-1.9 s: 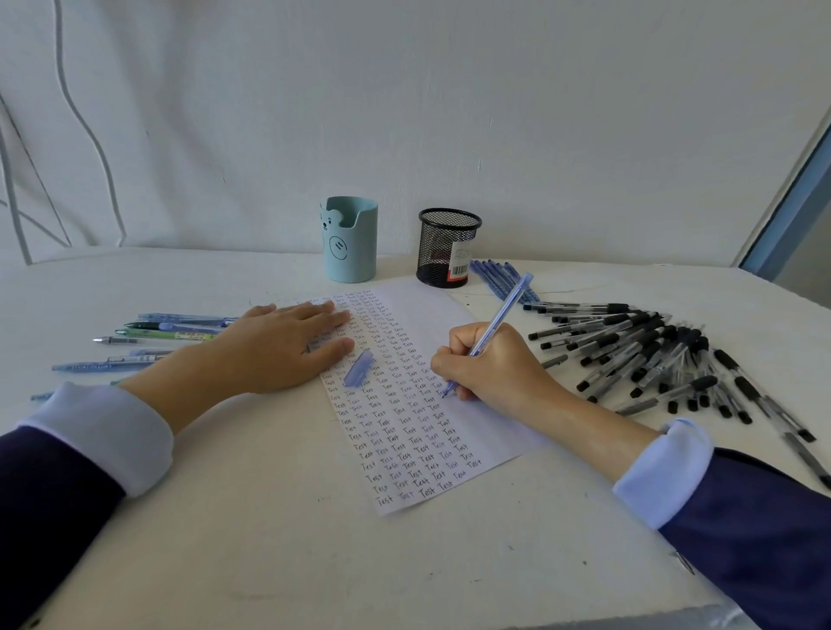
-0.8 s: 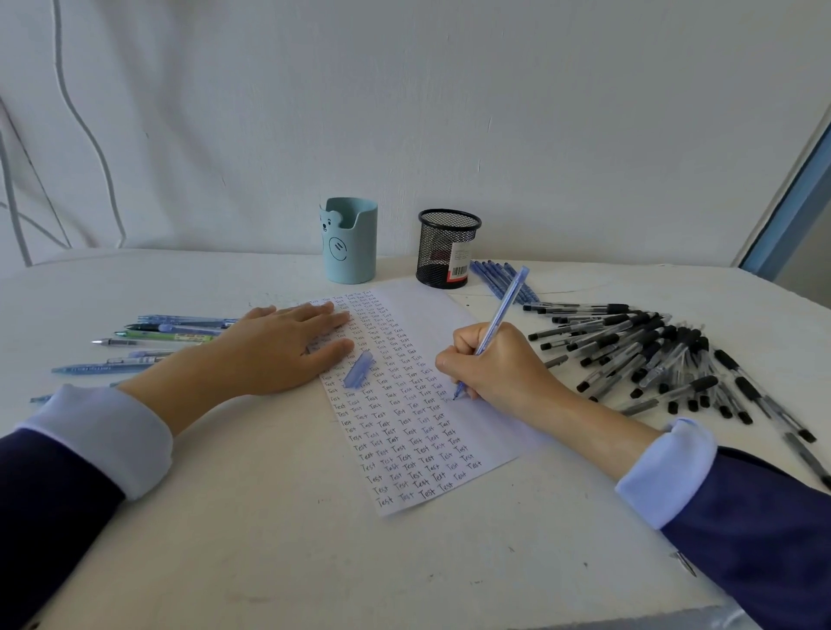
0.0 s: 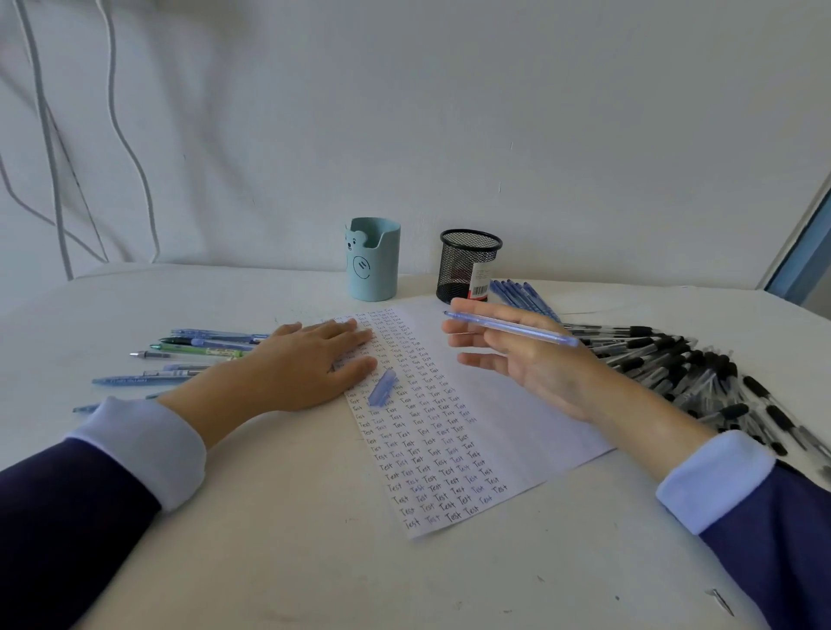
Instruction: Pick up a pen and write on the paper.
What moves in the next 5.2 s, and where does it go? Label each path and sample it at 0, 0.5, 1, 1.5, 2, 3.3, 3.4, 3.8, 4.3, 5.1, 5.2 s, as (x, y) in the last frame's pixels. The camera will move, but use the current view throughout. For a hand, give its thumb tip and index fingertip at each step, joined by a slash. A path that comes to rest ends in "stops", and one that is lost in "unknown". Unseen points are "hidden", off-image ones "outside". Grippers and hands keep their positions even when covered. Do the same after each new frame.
light blue stick pen: (512, 329) (459, 400) (438, 351) (401, 393) (467, 290) (511, 296) (507, 294) hidden hidden hidden hidden
translucent blue pen cap: (382, 388) (382, 388) (382, 388) (362, 411) (473, 223) (502, 285) (500, 285) hidden hidden hidden hidden
blue retractable pen: (223, 335) (223, 335) (223, 335) (223, 335) (223, 335) (223, 335) (223, 335) (223, 335) (223, 335) (404, 362) (411, 360)
left hand: (375, 360)/(377, 325) (374, 358)/(376, 323) (376, 357)/(376, 324) (365, 354)/(374, 325) (371, 354)/(376, 328) (371, 353)/(376, 325) (369, 352)/(376, 326) (336, 313)/(346, 297) (275, 323)/(281, 321) (389, 358)/(406, 330) (376, 341)/(392, 317)
right hand: (480, 336)/(451, 310) (429, 364)/(443, 351) (428, 352)/(412, 347) (405, 381)/(369, 381) (469, 265)/(458, 259) (531, 292)/(529, 303) (519, 290)/(527, 305) (481, 305)/(474, 311) (464, 329)/(457, 332) (445, 313)/(455, 340) (416, 339)/(433, 353)

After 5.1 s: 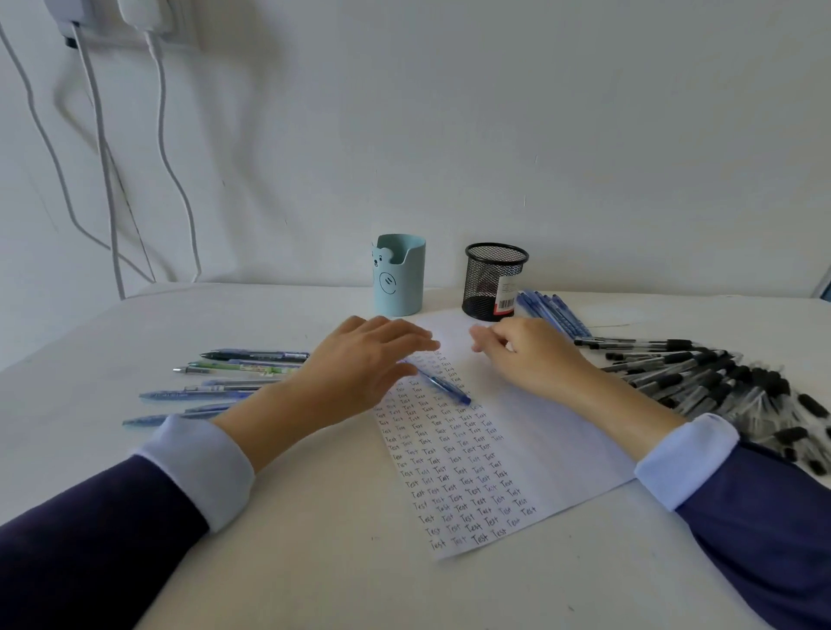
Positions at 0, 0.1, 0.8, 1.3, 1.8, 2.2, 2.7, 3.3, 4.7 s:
blue retractable pen: (430, 378) (437, 376) (520, 298) (541, 287) (546, 376) (539, 370) (538, 372) (539, 369) (566, 292)
left hand: (415, 373)/(431, 346) (402, 357)/(417, 333) (411, 378)/(395, 340) (410, 377)/(394, 338) stops
right hand: (470, 329)/(481, 356) (441, 356)/(459, 369) (534, 246)/(489, 263) (550, 224)/(483, 267) (472, 383)/(478, 394) (481, 396)/(514, 413) (479, 403)/(519, 416) (485, 400)/(523, 413) (553, 285)/(546, 298)

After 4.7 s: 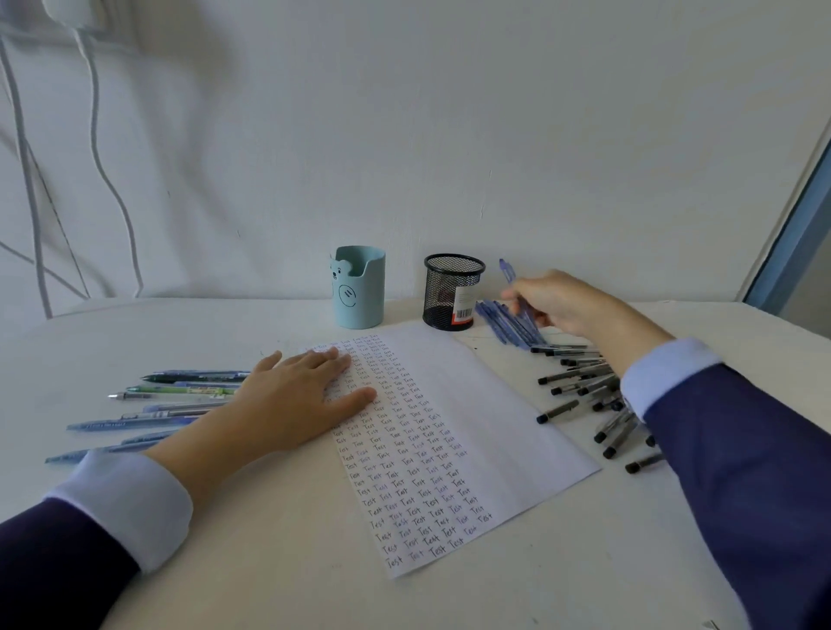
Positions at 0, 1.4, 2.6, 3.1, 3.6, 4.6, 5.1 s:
blue retractable pen: hidden (249, 361) (479, 311) (497, 332) (488, 345) (504, 389) (502, 391)
dark green pen: (184, 377) (184, 377) (184, 377) (184, 377) (238, 366) (203, 375) (203, 375)
left hand: (371, 392)/(355, 347) (280, 357)/(277, 357) (370, 390)/(359, 351) (361, 367)/(351, 342) (275, 355)/(290, 355) (339, 373)/(326, 356) (340, 374)/(327, 357)
right hand: (510, 295)/(503, 307) (450, 369)/(454, 380) (490, 279)/(467, 280) (507, 255)/(471, 307) (461, 333)/(428, 348) (445, 417)/(482, 433) (446, 426)/(489, 434)

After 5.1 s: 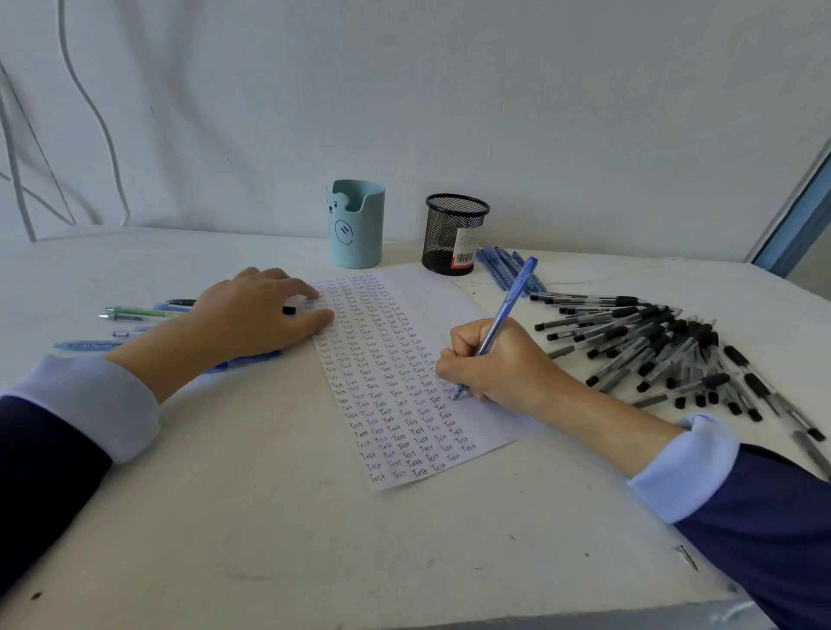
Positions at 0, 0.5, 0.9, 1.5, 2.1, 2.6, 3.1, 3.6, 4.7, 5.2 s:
blue retractable pen: (497, 325) (500, 321) (509, 316) (483, 331) (515, 257) (516, 266) hidden hidden hidden hidden
dark green pen: (192, 303) (192, 303) (192, 303) (192, 303) (192, 303) (192, 303) (243, 308) (380, 341) (513, 337) (501, 327)
left hand: (334, 309)/(321, 293) (335, 309)/(321, 292) (334, 308)/(321, 291) (335, 307)/(322, 292) (334, 307)/(322, 291) (334, 306)/(322, 291) (267, 310)/(262, 303) (381, 331)/(385, 322) (344, 322)/(324, 301) (345, 322)/(325, 300)
right hand: (438, 363)/(481, 371) (442, 359)/(483, 366) (447, 338)/(468, 366) (464, 302)/(443, 320) (505, 230)/(485, 248) (514, 256)/(531, 267) (435, 320)/(453, 329) (436, 313)/(453, 321) (450, 334)/(442, 336) (436, 364)/(476, 373)

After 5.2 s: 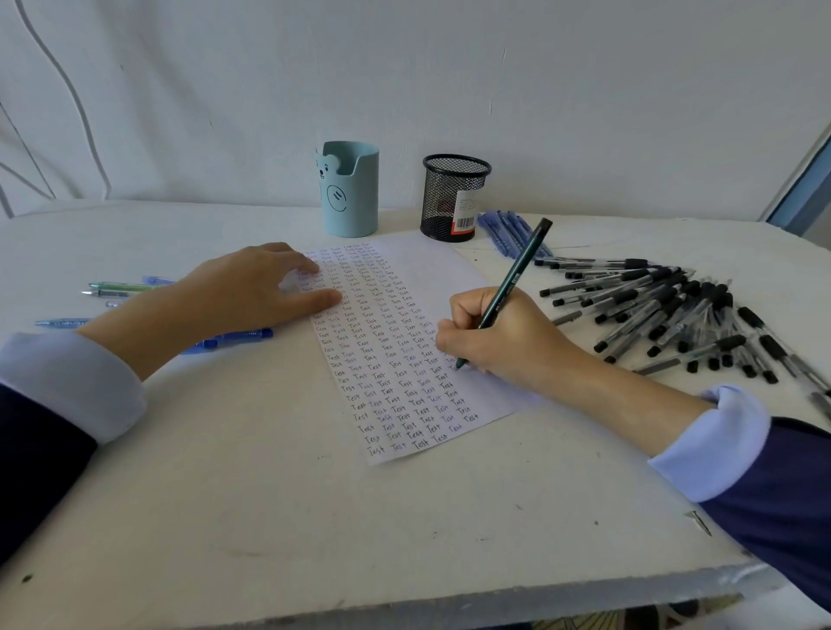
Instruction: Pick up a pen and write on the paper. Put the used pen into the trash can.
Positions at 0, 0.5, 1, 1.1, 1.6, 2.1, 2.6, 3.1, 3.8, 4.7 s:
dark green pen: (505, 292) (502, 294) (503, 292) (505, 291) (529, 273) (675, 294) outside outside outside hidden
left hand: (340, 293)/(319, 271) (340, 292)/(319, 272) (343, 291)/(321, 270) (341, 292)/(321, 270) (343, 289)/(322, 272) (563, 303)/(549, 314) outside outside outside (479, 249)/(496, 269)
right hand: (436, 334)/(479, 342) (438, 337)/(479, 345) (438, 337)/(482, 342) (439, 334)/(484, 340) (458, 297)/(487, 312) (567, 299)/(577, 344) outside outside outside (655, 344)/(604, 348)

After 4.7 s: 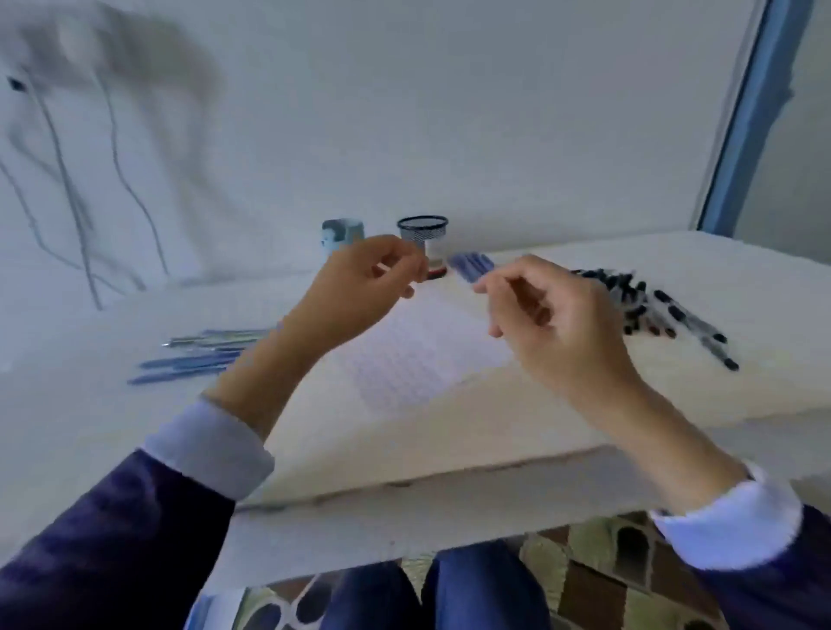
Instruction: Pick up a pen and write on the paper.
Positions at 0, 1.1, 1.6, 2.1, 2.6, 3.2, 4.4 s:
blue retractable pen: hidden (415, 258) (423, 263) (467, 296) (459, 299) (460, 297) (449, 306)
left hand: (415, 260)/(429, 271) (353, 316)/(354, 314) (379, 335)/(384, 316) (375, 331)/(384, 321) stops
right hand: (494, 280)/(477, 292) (414, 203)/(389, 218) (415, 212)/(370, 238) (411, 326)/(444, 327) (418, 331)/(445, 332) (422, 331)/(448, 328) (420, 284)/(424, 302)

